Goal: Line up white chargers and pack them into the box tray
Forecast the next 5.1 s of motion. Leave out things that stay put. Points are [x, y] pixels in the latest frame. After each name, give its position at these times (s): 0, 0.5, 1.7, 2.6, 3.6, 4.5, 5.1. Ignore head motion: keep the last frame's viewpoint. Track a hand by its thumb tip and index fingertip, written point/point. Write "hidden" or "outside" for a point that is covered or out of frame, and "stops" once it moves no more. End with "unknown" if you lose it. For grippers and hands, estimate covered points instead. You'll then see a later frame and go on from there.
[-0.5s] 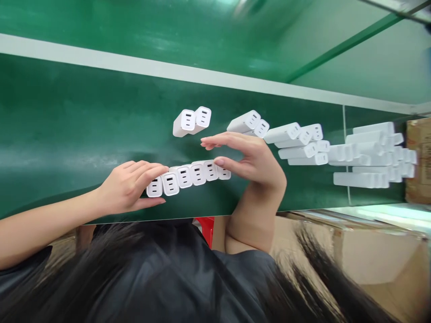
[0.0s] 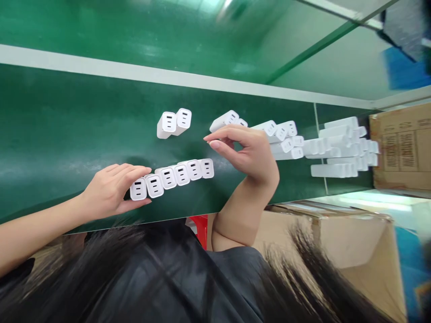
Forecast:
white USB charger: [154, 186] [154, 186] [134, 178] [131, 178] [131, 178] [126, 170] [139, 137]
left hand: [148, 198]/[149, 172] [147, 197]/[149, 171] [148, 190]/[151, 160] [137, 199]/[139, 153] [137, 194]/[133, 164] [129, 188]/[121, 149] [138, 146]/[135, 120]
right hand: [209, 142]/[205, 145] [201, 156]/[196, 149] [161, 192]/[150, 160] [161, 194]/[148, 162] [162, 193]/[151, 163] [163, 194]/[153, 161] [164, 192]/[154, 162]

